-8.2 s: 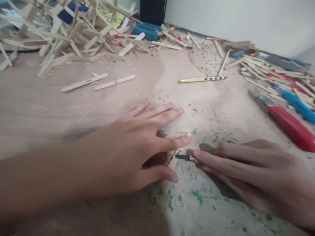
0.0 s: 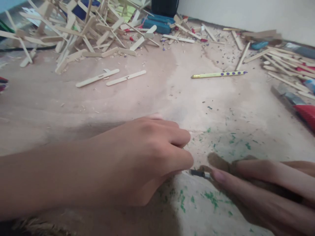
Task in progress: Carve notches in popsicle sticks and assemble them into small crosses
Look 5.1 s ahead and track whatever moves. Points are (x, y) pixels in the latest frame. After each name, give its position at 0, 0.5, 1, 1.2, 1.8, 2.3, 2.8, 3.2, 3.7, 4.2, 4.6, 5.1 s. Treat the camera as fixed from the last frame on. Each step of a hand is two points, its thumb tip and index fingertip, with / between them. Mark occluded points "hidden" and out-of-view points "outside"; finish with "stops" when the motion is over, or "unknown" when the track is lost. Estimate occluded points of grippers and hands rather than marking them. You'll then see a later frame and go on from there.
left hand: (167, 163)/(161, 182) (168, 160)/(160, 183) (170, 157)/(162, 180) (170, 157)/(167, 179) (177, 158)/(175, 179) (176, 157)/(175, 180) (173, 153)/(174, 174) (173, 155)/(171, 175) (172, 155)/(172, 175) (171, 154)/(172, 174) (170, 155)/(170, 173) (172, 154)/(168, 175)

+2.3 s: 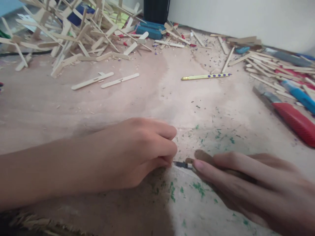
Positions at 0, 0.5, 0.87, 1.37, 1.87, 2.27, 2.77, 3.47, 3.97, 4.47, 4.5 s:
small craft knife with pale handle: (193, 167) (194, 168) (195, 167) (199, 167) (196, 167) (199, 164) (197, 166) stops
notched wooden popsicle stick: (175, 165) (173, 162) stops
left hand: (166, 151)/(165, 173) (163, 148)/(164, 167) (163, 150)/(162, 168) (162, 149)/(162, 168) (161, 149)/(163, 167) (161, 150)/(161, 166) (162, 149)/(159, 168) (161, 149)/(161, 166) (161, 149)/(159, 167) (162, 150)/(156, 167) (162, 150)/(156, 167)
right hand: (227, 175)/(195, 163) (226, 178)/(194, 162) (225, 179)/(194, 162) (225, 178)/(196, 160) (217, 185)/(188, 159) (223, 174)/(193, 159) (229, 175)/(195, 161) (223, 173)/(190, 157) unknown

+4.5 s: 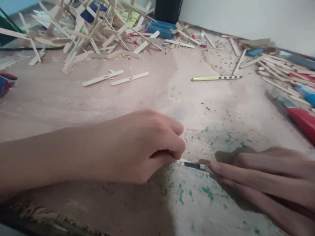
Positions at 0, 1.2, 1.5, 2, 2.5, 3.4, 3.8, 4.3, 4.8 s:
small craft knife with pale handle: (206, 168) (225, 143) (221, 156) (213, 158) (211, 158) (208, 158) stops
notched wooden popsicle stick: (183, 162) (195, 153) (196, 153) (192, 152) (190, 151) (189, 151) stops
left hand: (171, 151)/(165, 168) (182, 138)/(183, 152) (181, 141)/(177, 155) (175, 141)/(181, 157) (165, 142)/(175, 162) (164, 142)/(171, 164) (166, 142)/(171, 161) (173, 140)/(170, 157) (173, 140)/(170, 158)
right hand: (242, 179)/(209, 165) (243, 148)/(233, 141) (237, 156)/(222, 152) (231, 159)/(211, 155) (235, 166)/(208, 152) (244, 172)/(207, 160) (249, 175)/(212, 159) (234, 168)/(209, 154) (275, 214)/(219, 160)

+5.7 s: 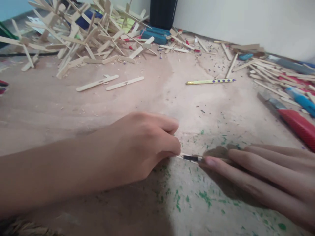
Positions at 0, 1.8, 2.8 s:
small craft knife with pale handle: (203, 159) (201, 162) (225, 141)
notched wooden popsicle stick: (182, 157) (184, 156) (190, 147)
left hand: (171, 142)/(170, 162) (169, 141)/(174, 162) (186, 158)/(173, 164)
right hand: (253, 183)/(207, 161) (229, 175)/(206, 158) (241, 149)/(222, 139)

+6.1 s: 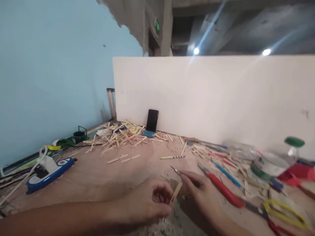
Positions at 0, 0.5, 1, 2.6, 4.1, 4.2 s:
small craft knife with pale handle: (178, 172) (179, 178) (181, 183) (169, 200) stops
notched wooden popsicle stick: (175, 193) hidden hidden (161, 203) stops
right hand: (187, 182)/(173, 177) (158, 146)/(159, 142) (182, 184)/(176, 183) (176, 202)/(166, 200) (175, 203)/(167, 199) (175, 204)/(167, 200)

